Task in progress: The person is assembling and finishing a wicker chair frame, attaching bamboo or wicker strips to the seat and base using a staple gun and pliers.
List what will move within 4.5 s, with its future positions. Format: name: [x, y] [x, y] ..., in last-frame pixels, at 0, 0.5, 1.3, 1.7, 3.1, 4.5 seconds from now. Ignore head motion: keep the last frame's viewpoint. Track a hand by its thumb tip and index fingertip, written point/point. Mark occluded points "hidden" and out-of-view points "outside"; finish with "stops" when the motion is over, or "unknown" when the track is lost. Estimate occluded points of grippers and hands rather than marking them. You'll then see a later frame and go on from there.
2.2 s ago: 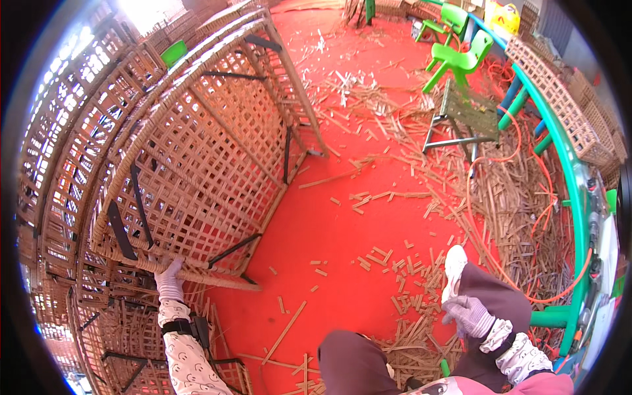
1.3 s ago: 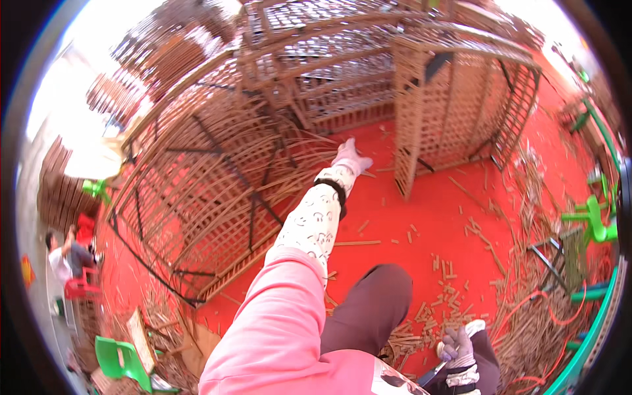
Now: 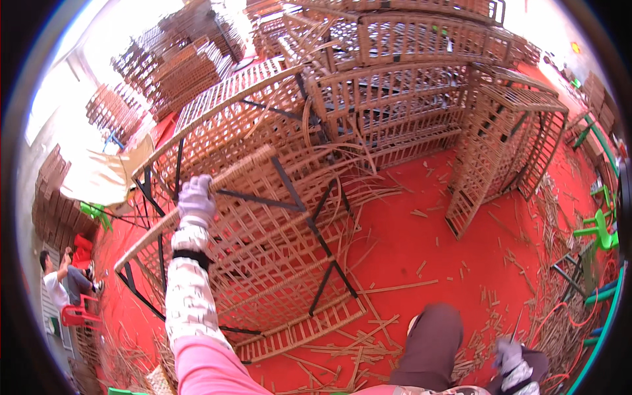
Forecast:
wicker frame with loose strip ends: [252, 257] outside [411, 329] [487, 335] [212, 383] [212, 383]
wicker frame with loose strip ends: [237, 133] [237, 133] [237, 133] [237, 133] [237, 133] [241, 206]
scissors with red cord: [515, 331] [399, 304] [579, 226] hidden [457, 249] hidden
left hand: [208, 194]/[207, 179] outside/[239, 384] [165, 358]/[162, 348] [295, 358]/[305, 351] unknown
right hand: [501, 341]/[498, 344] [378, 328]/[349, 342] [558, 242]/[547, 250] [610, 207]/[610, 194] [438, 260]/[430, 261] [330, 170]/[338, 157]

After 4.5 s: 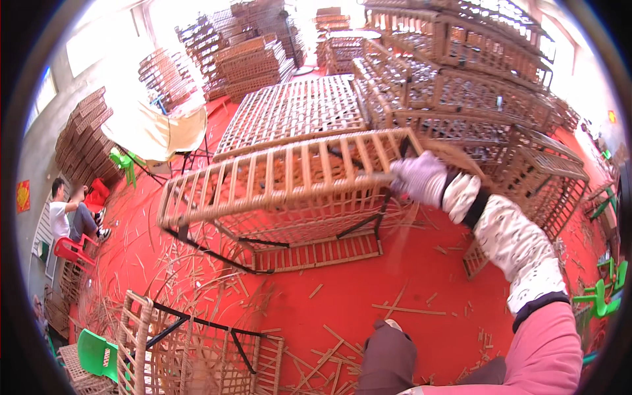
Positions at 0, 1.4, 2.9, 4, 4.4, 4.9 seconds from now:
wicker frame with loose strip ends: [286, 197] hidden [530, 343] [532, 323] hidden [530, 314]
left hand: outside/[133, 394] [527, 292]/[551, 271] [466, 327]/[465, 307] [430, 339]/[427, 324] [466, 196]/[451, 186] [462, 172]/[454, 174]
right hand: [393, 182]/[400, 173] [559, 373]/[572, 357] unknown

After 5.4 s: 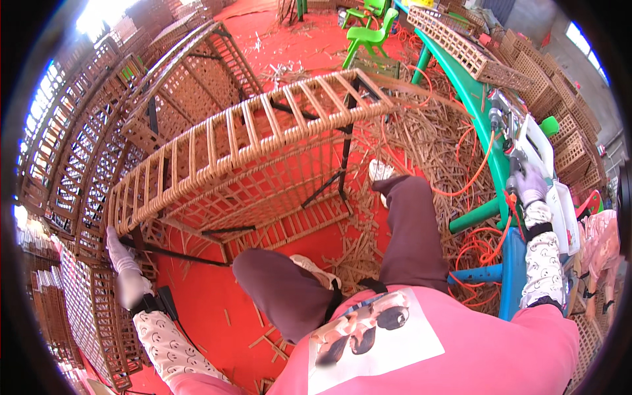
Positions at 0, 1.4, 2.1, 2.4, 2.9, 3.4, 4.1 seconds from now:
wicker frame with loose strip ends: [252, 168] [191, 143] [292, 163] [271, 178] [258, 177] [274, 189] [286, 192]
left hand: [108, 227]/[115, 226] [68, 73]/[90, 107] [265, 152]/[258, 145] [313, 130]/[314, 121] [281, 132]/[281, 116] [257, 173]/[252, 152] [365, 185]/[386, 161]
right hand: [519, 174]/[525, 164] [343, 127]/[351, 122] [388, 195]/[396, 188] [461, 125]/[454, 115] [421, 79]/[416, 81] [418, 106]/[413, 101] [410, 182]/[402, 170]

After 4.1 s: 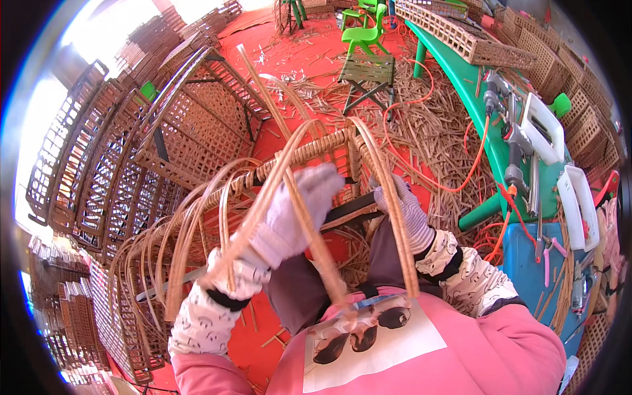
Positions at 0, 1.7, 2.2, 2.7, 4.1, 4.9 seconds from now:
wicker frame with loose strip ends: [252, 212] [348, 186] [255, 202] [263, 209] [273, 189] [271, 198]
scissors with red cord: [540, 232] hidden hidden hidden [550, 223] [416, 191]
pink-handled pliers: [550, 255] [548, 266] [556, 259] [437, 233] hidden [524, 306]
left hand: [320, 200]/[336, 175] [352, 200]/[348, 180] [363, 141]/[363, 141] [373, 146]/[375, 148] [348, 117]/[347, 119] [356, 133]/[350, 132]
right hand: [378, 190]/[374, 177] [545, 258]/[557, 235] [554, 247]/[561, 240] [437, 260]/[425, 227] [546, 226]/[546, 227] [444, 210]/[417, 188]

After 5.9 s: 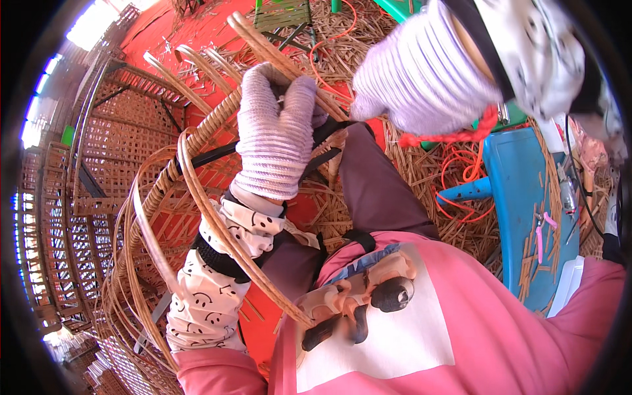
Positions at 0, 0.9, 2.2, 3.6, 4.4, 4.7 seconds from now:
wicker frame with loose strip ends: [202, 188] [199, 190] [201, 194] [206, 196] [200, 196] [268, 167]
scissors with red cord: [364, 119] [351, 128] [373, 130] [361, 134] [493, 46] [536, 197]
left hand: [308, 76]/[295, 75] [317, 93]/[299, 89] [289, 108]/[273, 104] [334, 129]/[324, 114] [309, 126]/[305, 116] [295, 125]/[295, 122]
right hand: [412, 118]/[368, 110] [399, 125]/[358, 134] [413, 152]/[379, 145] [426, 128]/[400, 115] [502, 65]/[493, 56] [529, 185]/[534, 184]

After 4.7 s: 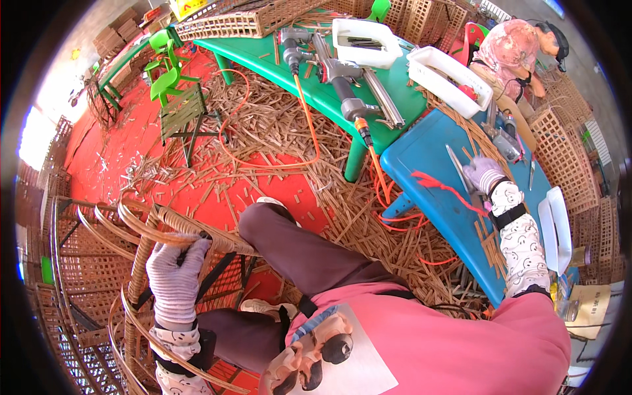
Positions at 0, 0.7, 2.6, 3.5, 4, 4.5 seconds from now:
wicker frame with loose strip ends: [193, 286] [143, 290] [135, 311] [146, 299] [200, 269] [199, 281]
gray pneumatic staple gun with red cap: [346, 87] [352, 77] [275, 185] [365, 101] [365, 108] [365, 108]
left hand: [198, 245]/[197, 242] [192, 234]/[191, 232] [193, 234]/[177, 213] [215, 250]/[199, 222] [191, 252]/[183, 218] [188, 270]/[173, 240]
right hand: [463, 165]/[469, 159] [345, 95]/[356, 84] [296, 230]/[285, 207] [365, 126]/[374, 97] [495, 150]/[498, 152] [468, 152]/[475, 155]

